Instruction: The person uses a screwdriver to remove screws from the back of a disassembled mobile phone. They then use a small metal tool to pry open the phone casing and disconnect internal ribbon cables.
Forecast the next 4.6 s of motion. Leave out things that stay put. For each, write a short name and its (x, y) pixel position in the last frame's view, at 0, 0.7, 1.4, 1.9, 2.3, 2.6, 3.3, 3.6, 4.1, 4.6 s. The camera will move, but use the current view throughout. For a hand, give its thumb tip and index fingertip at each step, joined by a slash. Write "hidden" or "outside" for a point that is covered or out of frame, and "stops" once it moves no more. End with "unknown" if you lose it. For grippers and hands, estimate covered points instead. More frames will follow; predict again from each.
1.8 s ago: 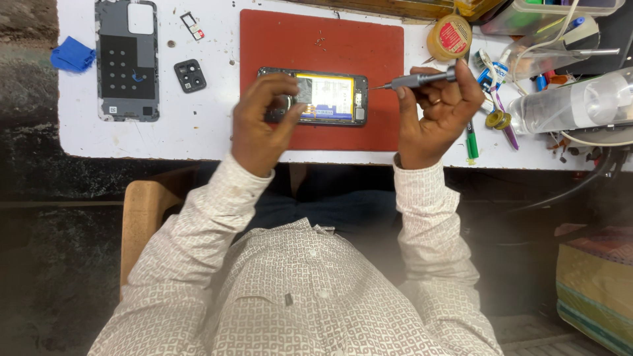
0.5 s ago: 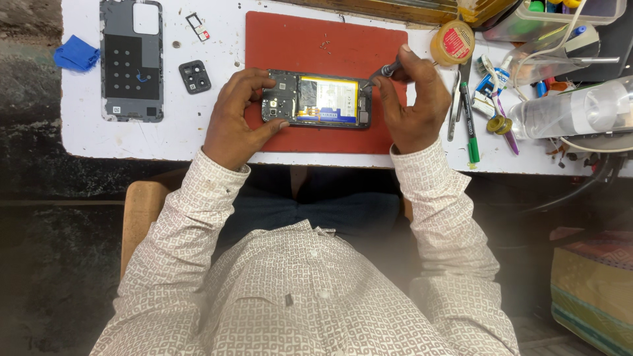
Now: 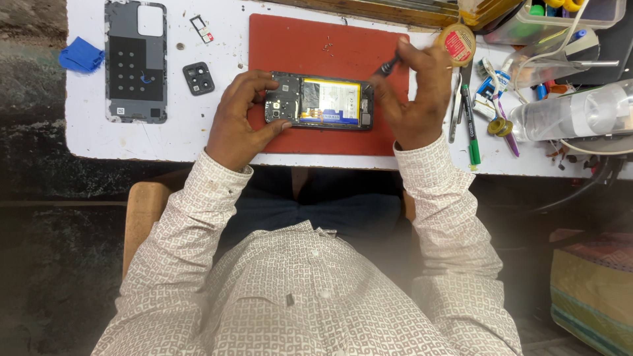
gray precision screwdriver: (388, 67) (387, 68) (385, 72) (443, 95) (442, 113) (431, 114) (432, 114) (427, 116) (437, 102) (403, 101)
tiny screw: hidden hidden hidden hidden hidden (379, 119) (376, 108) (374, 108) (385, 107) (373, 110)
left hand: (289, 127)/(276, 87) (285, 110)/(276, 86) (326, 48)/(314, 50) (313, 65)/(305, 64) (337, 116)/(322, 107) (369, 117)/(354, 109) (363, 106)/(348, 103) (363, 107)/(349, 103) (313, 98)/(299, 95) (270, 93)/(255, 89)
right hand: (380, 76)/(399, 40) (375, 76)/(397, 39) (375, 84)/(400, 48) (431, 97)/(491, 78) (434, 116)/(496, 95) (420, 119)/(484, 100) (418, 118)/(487, 110) (411, 120)/(479, 114) (424, 107)/(486, 92) (391, 107)/(430, 82)

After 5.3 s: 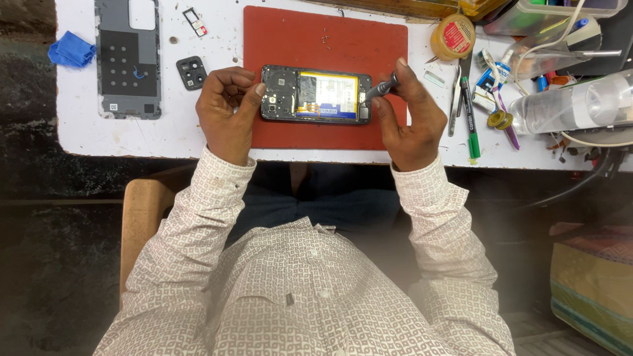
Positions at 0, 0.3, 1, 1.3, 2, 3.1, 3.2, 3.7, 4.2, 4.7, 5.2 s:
gray precision screwdriver: (383, 87) (388, 83) (385, 86) (389, 88) (391, 86) (393, 85) (394, 86) (397, 87) (394, 85) (389, 86) (383, 86)
left hand: (261, 86)/(247, 82) (261, 85)/(247, 83) (294, 58)/(288, 50) (316, 48)/(312, 42) (324, 52)/(321, 45) outside/(335, 6) outside outside (318, 7)/(314, 18) (275, 87)/(258, 84) (283, 108)/(265, 100)
right hand: (376, 97)/(402, 57) (374, 92)/(404, 52) (370, 95)/(399, 59) (372, 93)/(404, 58) (376, 91)/(407, 55) (381, 95)/(413, 62) (382, 96)/(414, 63) (383, 97)/(416, 66) (382, 98)/(415, 64) (375, 94)/(408, 59) (370, 96)/(394, 62)

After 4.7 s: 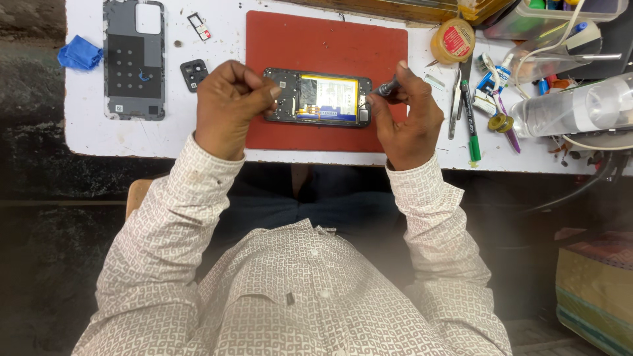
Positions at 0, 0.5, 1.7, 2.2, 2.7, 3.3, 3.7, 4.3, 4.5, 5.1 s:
gray precision screwdriver: (387, 88) (380, 87) (374, 132) (337, 109) (281, 62) (268, 61) (252, 62) (252, 55) (245, 54) (251, 55)
tiny screw: hidden hidden (326, 140) (292, 123) (251, 83) (244, 83) hidden hidden hidden hidden
left hand: (275, 88)/(259, 86) (283, 109)/(265, 101) (320, 142)/(300, 134) (287, 127)/(268, 121) (229, 114)/(215, 106) (229, 116)/(212, 108) (227, 116)/(211, 109) (230, 114)/(214, 104) stops
right hand: (374, 95)/(405, 61) (369, 98)/(391, 64) (361, 135)/(416, 117) (329, 117)/(380, 88) (280, 74)/(303, 33) (268, 71)/(281, 30) (258, 70)/(254, 29) (251, 69)/(248, 18) (252, 62)/(239, 24) (248, 68)/(244, 23)

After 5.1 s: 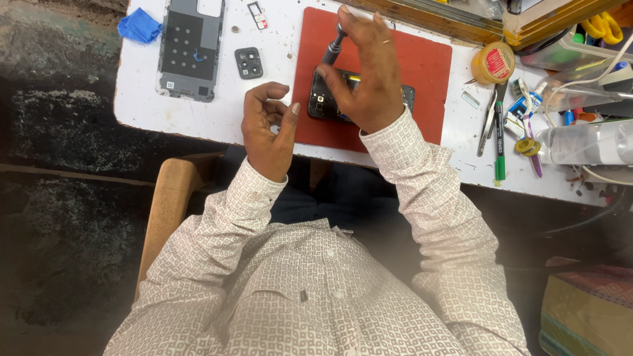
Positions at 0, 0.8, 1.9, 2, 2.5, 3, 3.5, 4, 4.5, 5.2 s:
gray precision screwdriver: (333, 49) (331, 52) (477, 131) (479, 133) (505, 140) (485, 129) (478, 124) (490, 132) (494, 136) (486, 133)
left hand: (297, 105)/(283, 92) (318, 128)/(314, 49) (312, 119)/(322, 58) (312, 89)/(318, 50) (339, 83)/(333, 59) (333, 128)/(346, 65) (337, 124)/(347, 64) (379, 46)/(376, 41) (392, 46)/(386, 42) (417, 119)/(406, 112)
right hand: (323, 62)/(339, 18) (323, 63)/(333, 24) (470, 131)/(525, 130) (475, 133)/(529, 132) (497, 139)/(553, 142) (476, 129)/(528, 129) (466, 125)/(519, 123) (479, 131)/(532, 132) (485, 136)/(537, 137) (481, 137)/(540, 135)

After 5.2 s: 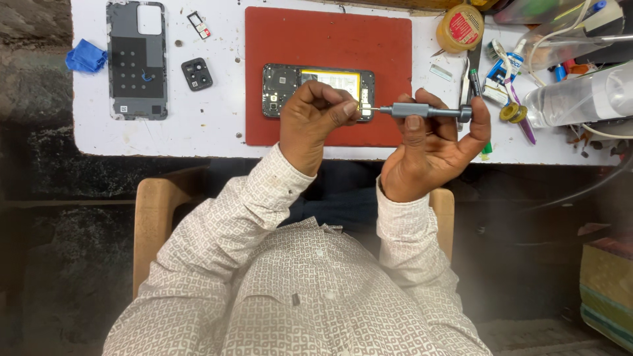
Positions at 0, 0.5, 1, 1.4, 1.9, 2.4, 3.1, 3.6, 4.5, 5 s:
gray precision screwdriver: (418, 111) (411, 109) (412, 106) (430, 101) (418, 78) (405, 74) (405, 74) (400, 85) (386, 80) (386, 81)
tiny screw: (359, 108) (356, 104) (359, 104) (372, 100) (375, 92) (370, 89) (369, 88) (366, 100) hidden hidden
left hand: (348, 106)/(335, 101) (345, 102)/(332, 97) (349, 103)/(335, 100) (339, 96)/(333, 91) (250, 81)/(240, 78) stops
right hand: (412, 116)/(477, 104) (401, 114)/(467, 102) (396, 110)/(467, 102) (412, 105)/(487, 98) (401, 86)/(456, 62) (389, 82)/(434, 53) (388, 83)/(434, 54) (386, 94)/(429, 64) (376, 90)/(408, 57) (376, 93)/(405, 57)

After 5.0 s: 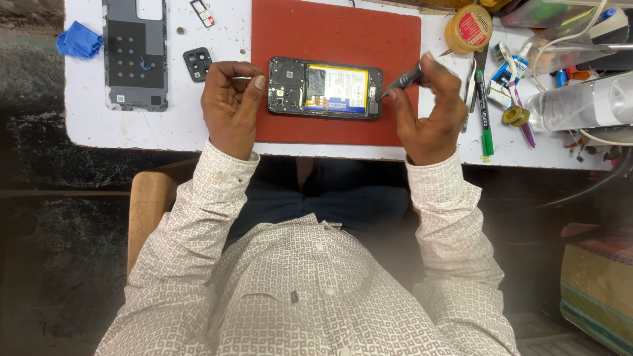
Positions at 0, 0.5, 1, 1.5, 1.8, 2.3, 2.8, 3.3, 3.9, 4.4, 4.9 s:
gray precision screwdriver: (404, 81) (408, 81) (394, 77) (397, 80) (403, 89) (453, 108) (450, 116) (443, 118) (452, 121) (471, 126) (467, 129)
left hand: (262, 78)/(250, 73) (261, 79)/(249, 73) (288, 113)/(263, 60) (283, 124)/(266, 45) (280, 124)/(262, 52) (278, 125)/(258, 48) (279, 127)/(266, 54) (278, 126)/(266, 56) (296, 57)/(296, 47) (318, 9)/(340, 4) (331, 26)/(333, 19)
right hand: (391, 93)/(426, 58) (396, 93)/(432, 59) (393, 86)/(411, 55) (388, 90)/(414, 62) (389, 97)/(428, 76) (435, 106)/(503, 107) (436, 109)/(486, 106) (434, 113)/(477, 108) (442, 116)/(490, 113) (460, 120)/(508, 119) (458, 123)/(506, 123)

